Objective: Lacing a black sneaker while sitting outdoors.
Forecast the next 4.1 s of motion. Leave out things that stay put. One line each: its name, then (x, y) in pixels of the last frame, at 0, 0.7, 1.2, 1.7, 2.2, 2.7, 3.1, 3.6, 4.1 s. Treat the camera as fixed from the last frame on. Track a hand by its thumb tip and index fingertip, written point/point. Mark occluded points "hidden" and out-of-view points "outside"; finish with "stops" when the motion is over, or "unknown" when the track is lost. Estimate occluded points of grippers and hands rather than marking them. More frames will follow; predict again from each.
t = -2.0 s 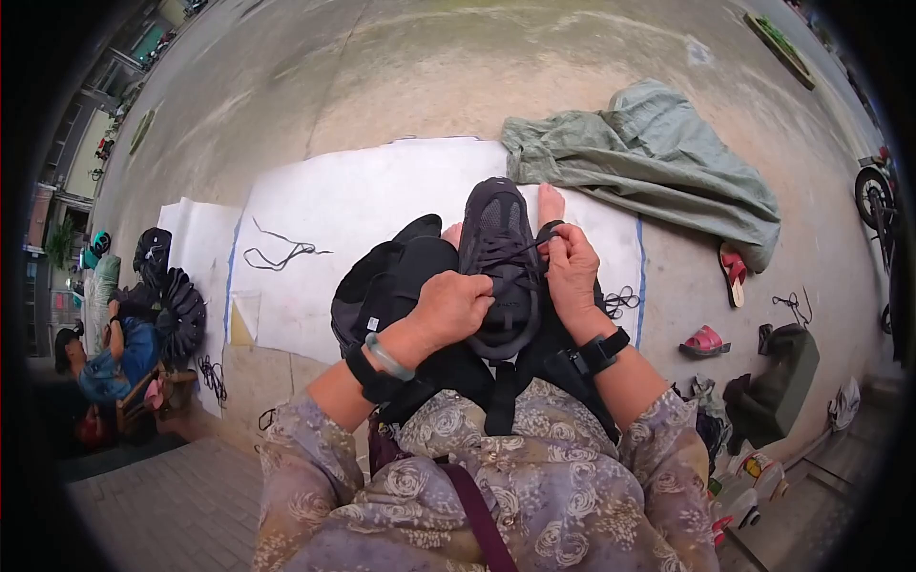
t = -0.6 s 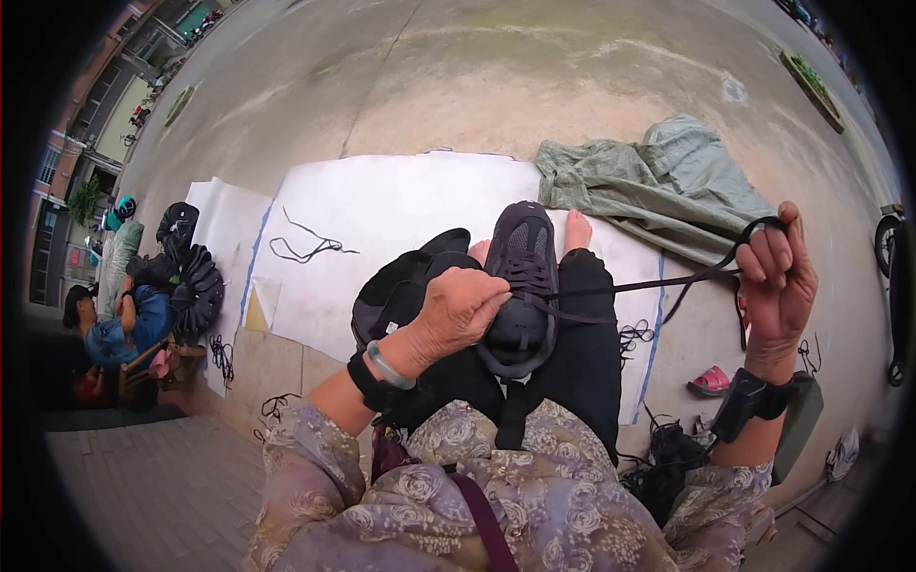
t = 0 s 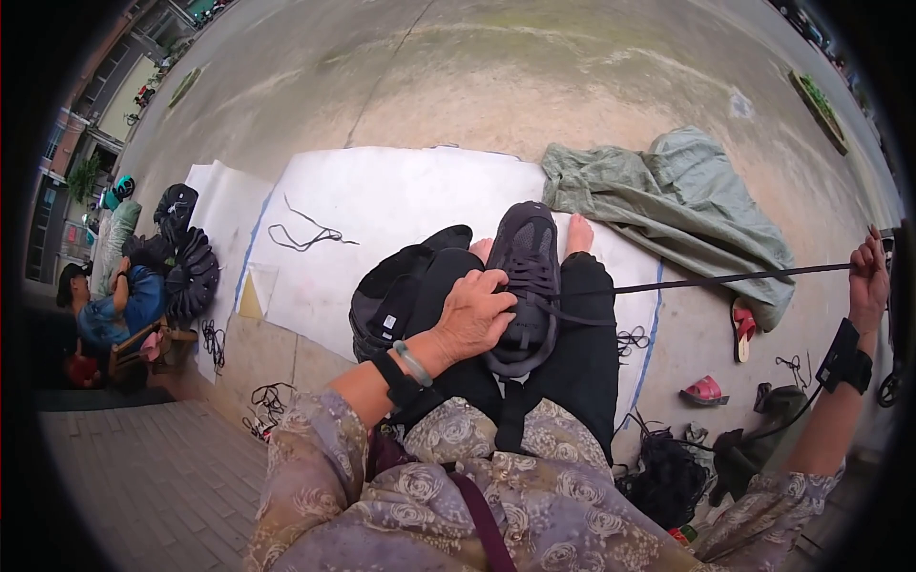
left hand: (508, 317)/(511, 304) (502, 318)/(510, 299) (513, 314)/(517, 292) (517, 311)/(518, 294) (526, 301)/(518, 293) (383, 265)/(378, 264) (480, 298)/(486, 275) (352, 279)/(353, 278) (329, 295)/(329, 294)
right hand: (877, 243)/(871, 224) (544, 320)/(546, 308) (551, 313)/(545, 300) (548, 308)/(552, 297) (539, 295)/(541, 294) (586, 293)/(586, 282) (596, 280)/(594, 269) (572, 321)/(579, 308) (678, 346)/(680, 344)

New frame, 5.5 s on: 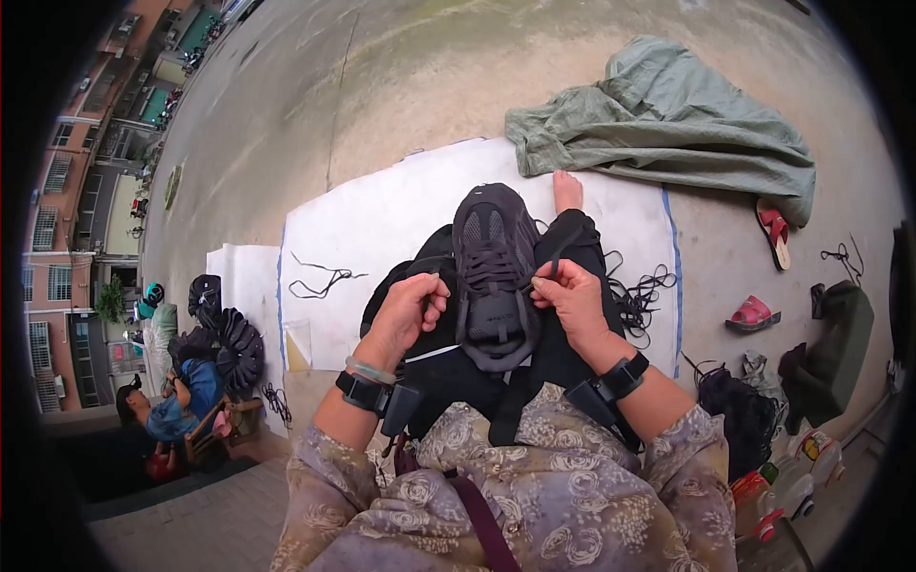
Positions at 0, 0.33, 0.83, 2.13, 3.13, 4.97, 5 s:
black shoelace: (494, 267) (493, 268) (502, 268) (498, 262) (506, 268) (523, 272) (524, 272)
left hand: (436, 271)/(443, 290) (429, 288)/(437, 300) (440, 270)/(447, 286) (476, 277)/(466, 274) (431, 262)/(441, 265) (517, 301)/(516, 293) (515, 303)/(514, 295)
right hand: (535, 279)/(535, 276) (536, 280)/(539, 277) (541, 283)/(556, 290) (499, 303)/(498, 298) (670, 343)/(670, 350) (538, 313)/(536, 283) (539, 313)/(536, 282)

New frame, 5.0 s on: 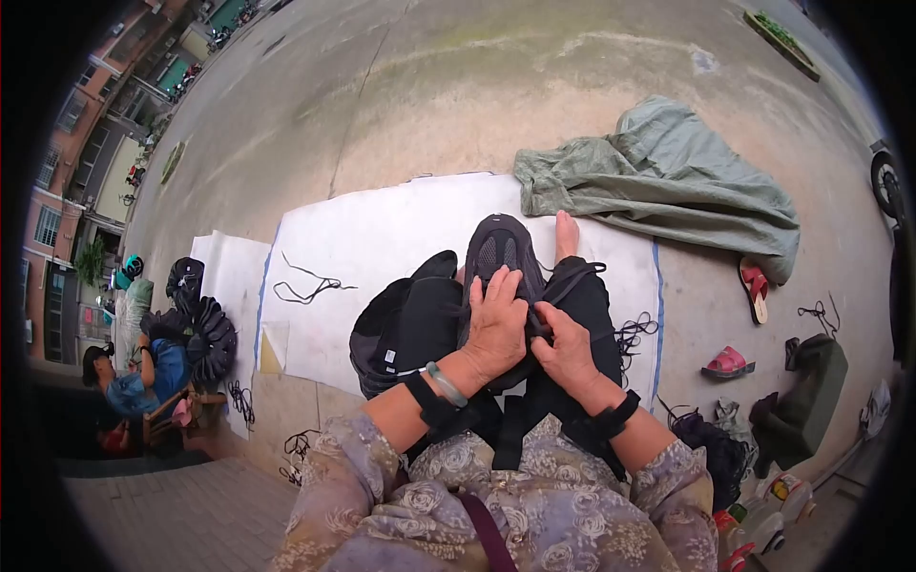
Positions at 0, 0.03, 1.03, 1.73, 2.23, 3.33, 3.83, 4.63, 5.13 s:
black shoelace: (530, 297) (530, 297) (506, 298) stops
left hand: (521, 323)/(521, 316) (519, 325)/(520, 317) (465, 313)/(468, 299) (474, 340)/(467, 332) (391, 388)/(388, 387) (451, 336)/(454, 353) (438, 340)/(442, 355) (435, 324)/(438, 342) (458, 329)/(461, 303)
right hand: (539, 338)/(540, 309) (539, 337)/(540, 308) (550, 342)/(556, 335) (632, 361)/(633, 352) (707, 362)/(707, 358) (546, 314)/(544, 319) (541, 316)/(542, 322) (536, 316)/(536, 325) (534, 325)/(544, 325)

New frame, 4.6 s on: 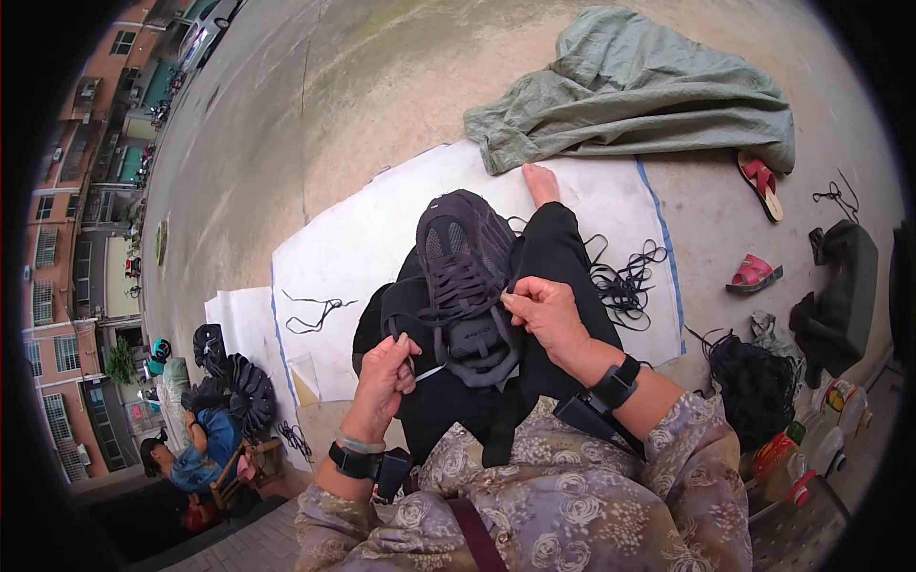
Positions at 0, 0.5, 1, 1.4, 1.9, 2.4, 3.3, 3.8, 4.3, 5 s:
left hand: (403, 337)/(413, 354) (427, 335)/(422, 307) (440, 333)/(439, 324) (368, 356)/(369, 349) (385, 344)/(383, 344) (447, 326)/(443, 329) (452, 307)/(441, 302) (403, 296)/(419, 295) (418, 321)/(395, 299) (501, 304)/(499, 296)
right hand: (503, 297)/(507, 306) (504, 307)/(515, 304) (496, 317)/(485, 304) (532, 302)/(532, 297) (545, 294)/(546, 289) (489, 348)/(477, 339) (471, 325)/(466, 325) (562, 362)/(568, 358) (595, 353)/(608, 342) (513, 310)/(518, 285)

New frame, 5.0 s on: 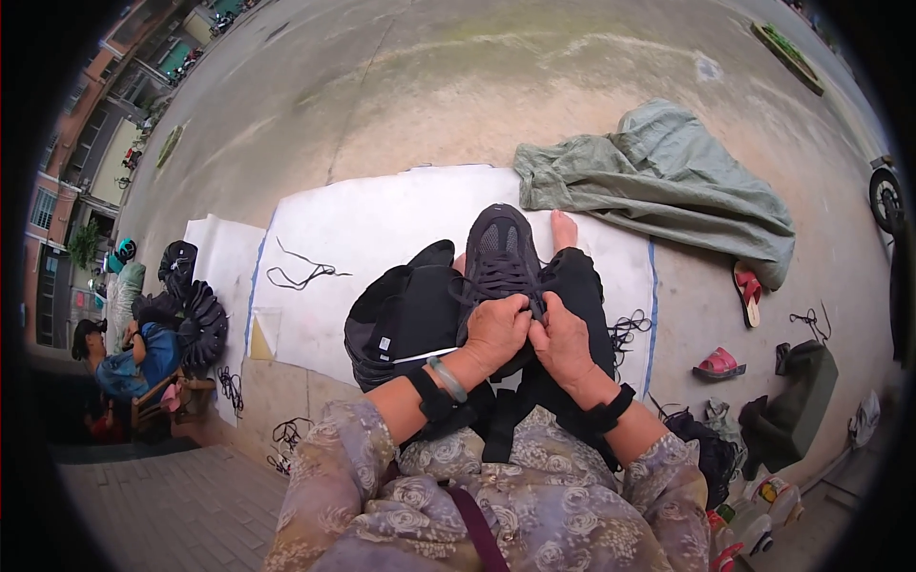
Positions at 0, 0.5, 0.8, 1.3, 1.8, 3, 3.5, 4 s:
left hand: (527, 313)/(526, 306) (490, 357)/(485, 356) (367, 393)/(364, 398) (474, 293)/(463, 300) (470, 320)/(473, 298) (347, 332)/(350, 326) (447, 343)/(445, 352) (427, 283)/(431, 292)
right hand: (535, 321)/(545, 302) (539, 330)/(545, 310) (541, 333)/(549, 311) (545, 333)/(550, 312) (531, 355)/(549, 324) (681, 328)/(678, 323) (555, 350)/(555, 360) (562, 311)/(559, 313)

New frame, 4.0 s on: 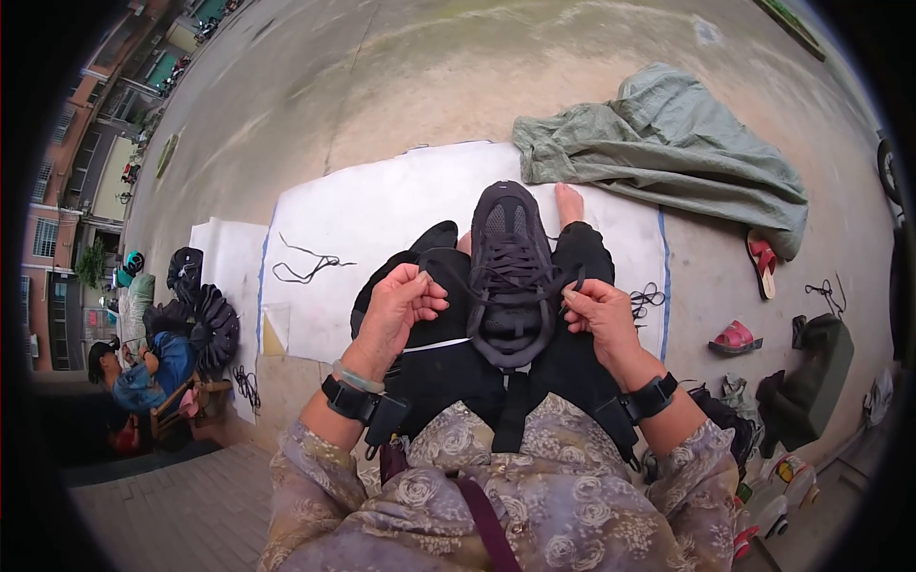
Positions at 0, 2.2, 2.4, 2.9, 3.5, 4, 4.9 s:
black shoelace: (512, 269) (528, 270) (535, 268) (534, 267) (528, 273) (527, 269) (516, 272)
left hand: (424, 271)/(428, 280) (479, 296)/(482, 299) (488, 293)/(489, 298) (485, 297)/(477, 302) (474, 292)/(478, 296) (528, 321)/(534, 310) (448, 355)/(448, 362)
right hand: (568, 291)/(565, 294) (530, 325)/(532, 335) (507, 319)/(501, 322) (503, 311)/(496, 311) (552, 368)/(552, 377) (555, 325)/(562, 326) (548, 332)/(555, 325)

